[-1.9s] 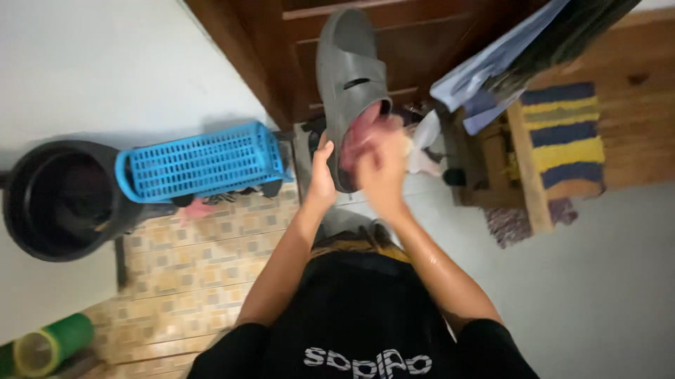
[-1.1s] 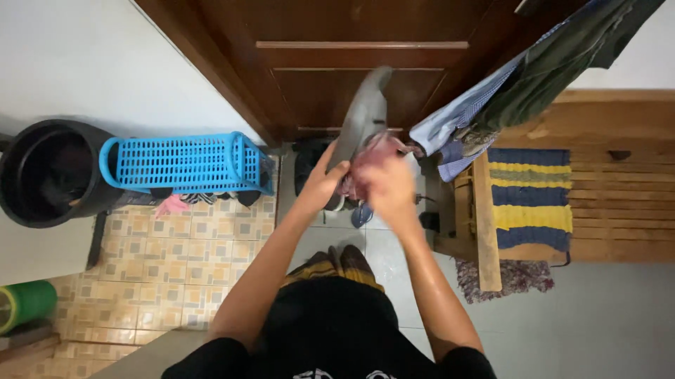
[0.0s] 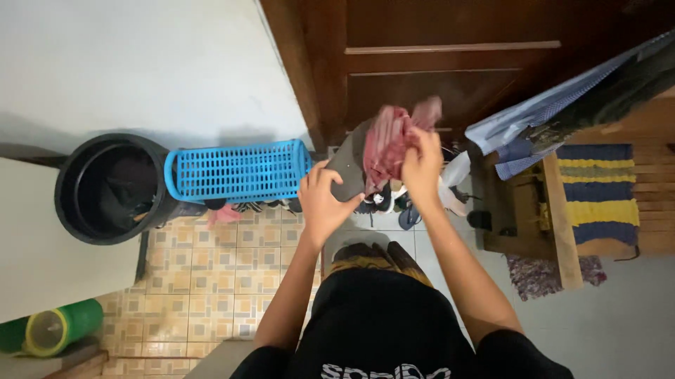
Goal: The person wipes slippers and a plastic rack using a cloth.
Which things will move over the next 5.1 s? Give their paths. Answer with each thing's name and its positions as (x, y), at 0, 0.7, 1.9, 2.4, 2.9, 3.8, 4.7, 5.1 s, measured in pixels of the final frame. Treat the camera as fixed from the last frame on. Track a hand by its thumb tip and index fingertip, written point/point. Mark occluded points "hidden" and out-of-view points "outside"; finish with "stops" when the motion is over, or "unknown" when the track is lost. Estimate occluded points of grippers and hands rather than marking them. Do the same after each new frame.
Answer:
gray slide slipper: (361, 156) (347, 115) (347, 166) (285, 191) (245, 223) (227, 153) (168, 172) (159, 183)
red checkered cloth: (393, 140) (362, 150) (372, 218) (287, 200) (242, 218) (202, 161) (177, 195) (188, 214)
left hand: (358, 198)/(337, 185) (330, 159)/(348, 138) (343, 222)/(361, 199) (295, 227)/(281, 208) (272, 257)/(235, 246) (254, 197)/(199, 182) (194, 210)/(204, 191) (186, 223)/(192, 201)
right hand: (409, 153)/(399, 140) (374, 179)/(362, 166) (391, 233)/(382, 233) (315, 221)/(298, 219) (260, 226)/(245, 230) (231, 175)/(216, 177) (215, 187)/(197, 182) (223, 214)/(206, 205)

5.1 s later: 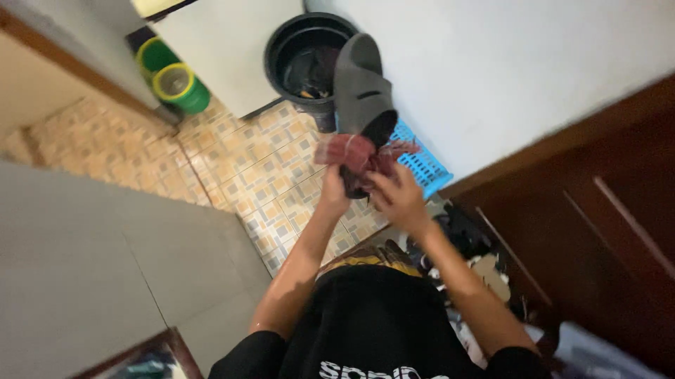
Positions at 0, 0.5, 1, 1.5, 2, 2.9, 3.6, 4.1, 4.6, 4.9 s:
gray slide slipper: (362, 108) (372, 179) (389, 142) (394, 177) (318, 167) (341, 161) (477, 213) (518, 257) (514, 249) (493, 238)
red checkered cloth: (362, 156) (428, 170) (407, 221) (445, 197) (356, 216) (392, 180) (461, 258) (511, 304) (517, 300) (493, 277)
left hand: (340, 150)/(359, 143) (335, 195)/(348, 181) (375, 194)/(388, 185) (371, 197)/(389, 195) (318, 196)/(331, 193) (331, 183)/(333, 170) (435, 238)/(451, 217) (486, 265)/(518, 283) (480, 260)/(507, 276) (459, 251)/(481, 256)
right hand: (378, 184)/(380, 167) (437, 187)/(438, 175) (417, 234)/(427, 230) (441, 220)/(442, 205) (376, 189)/(357, 185) (377, 182)/(371, 175) (453, 267)/(463, 259) (507, 315)/(531, 307) (508, 319)/(518, 304) (476, 295)/(484, 290)

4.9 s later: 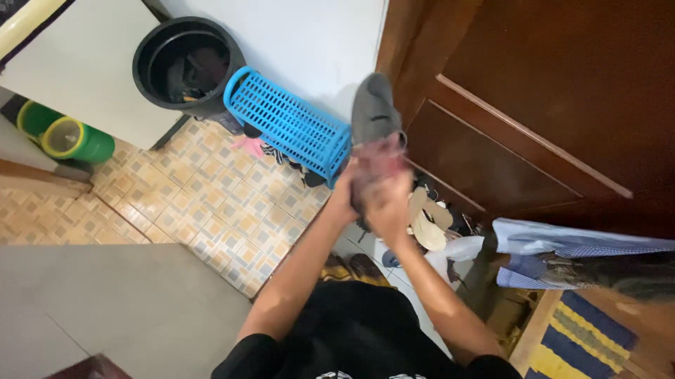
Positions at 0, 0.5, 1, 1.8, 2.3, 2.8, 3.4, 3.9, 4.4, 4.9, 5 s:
gray slide slipper: (374, 135) (339, 118) (359, 142) (384, 139) (410, 140) (393, 182) (360, 150) (316, 138) (322, 129) (354, 138) (366, 133)
red checkered cloth: (379, 163) (328, 119) (362, 132) (374, 149) (398, 184) (444, 198) (370, 191) (315, 135) (326, 160) (354, 163) (364, 157)
left hand: (352, 160)/(376, 156) (326, 166)/(308, 130) (333, 177)/(327, 163) (360, 174)/(360, 150) (368, 161)/(393, 165) (362, 188)/(371, 176) (332, 170)/(356, 178) (300, 148)/(327, 144) (307, 150)/(334, 157) (326, 153)/(354, 157) (332, 150)/(363, 159)
right hand: (374, 187)/(376, 178) (328, 138)/(315, 131) (359, 154)/(354, 136) (392, 178)/(391, 154) (393, 208)/(393, 185) (463, 197)/(453, 178) (348, 208)/(346, 201) (323, 159)/(318, 146) (337, 182)/(324, 163) (354, 176)/(348, 159) (351, 186)/(344, 171)

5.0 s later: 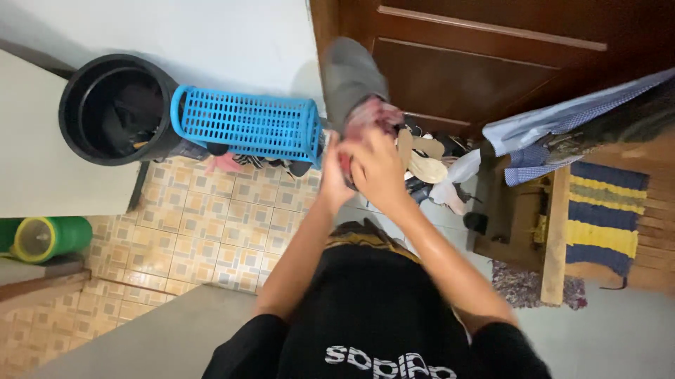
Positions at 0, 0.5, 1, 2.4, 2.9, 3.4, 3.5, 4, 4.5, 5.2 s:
gray slide slipper: (355, 101) (363, 113) (361, 134) (323, 118) (376, 118) (408, 130) (414, 125) (379, 127) (285, 126) (218, 154)
red checkered cloth: (366, 126) (394, 153) (398, 149) (346, 101) (350, 130) (457, 124) (448, 127) (415, 170) (317, 173) (220, 180)
left hand: (330, 132)/(361, 128) (351, 145)/(386, 135) (335, 154)/(363, 139) (329, 164)/(305, 125) (350, 163)/(331, 121) (396, 171)/(389, 133) (399, 169)/(388, 135) (362, 162)/(399, 158) (285, 182)/(315, 161) (240, 200)/(185, 183)
right hand: (365, 160)/(352, 148) (417, 171)/(406, 166) (412, 166)/(404, 166) (324, 133)/(324, 125) (349, 154)/(350, 140) (461, 116)/(464, 100) (453, 131)/(460, 117) (423, 175)/(419, 166) (328, 196)/(319, 189) (222, 196)/(219, 187)

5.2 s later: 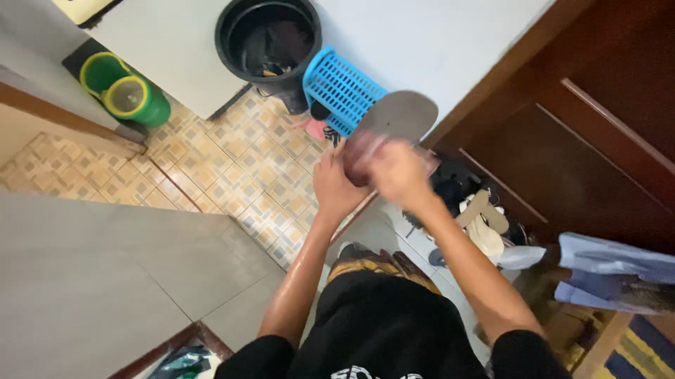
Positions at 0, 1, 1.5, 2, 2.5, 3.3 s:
gray slide slipper: (388, 133) (427, 106) (411, 73) (364, 68) (386, 59) (280, 93)
red checkered cloth: (378, 156) (450, 86) (432, 78) (398, 120) (405, 94) (299, 138)
left hand: (372, 181)/(345, 138) (411, 149)/(387, 104) (400, 114)/(416, 112) (363, 119)/(385, 111) (361, 100)/(388, 91) (274, 134)/(292, 123)
right hand: (369, 170)/(372, 161) (468, 95)/(469, 75) (444, 101)/(453, 84) (420, 114)/(415, 95) (413, 108)/(412, 90) (307, 150)/(298, 144)

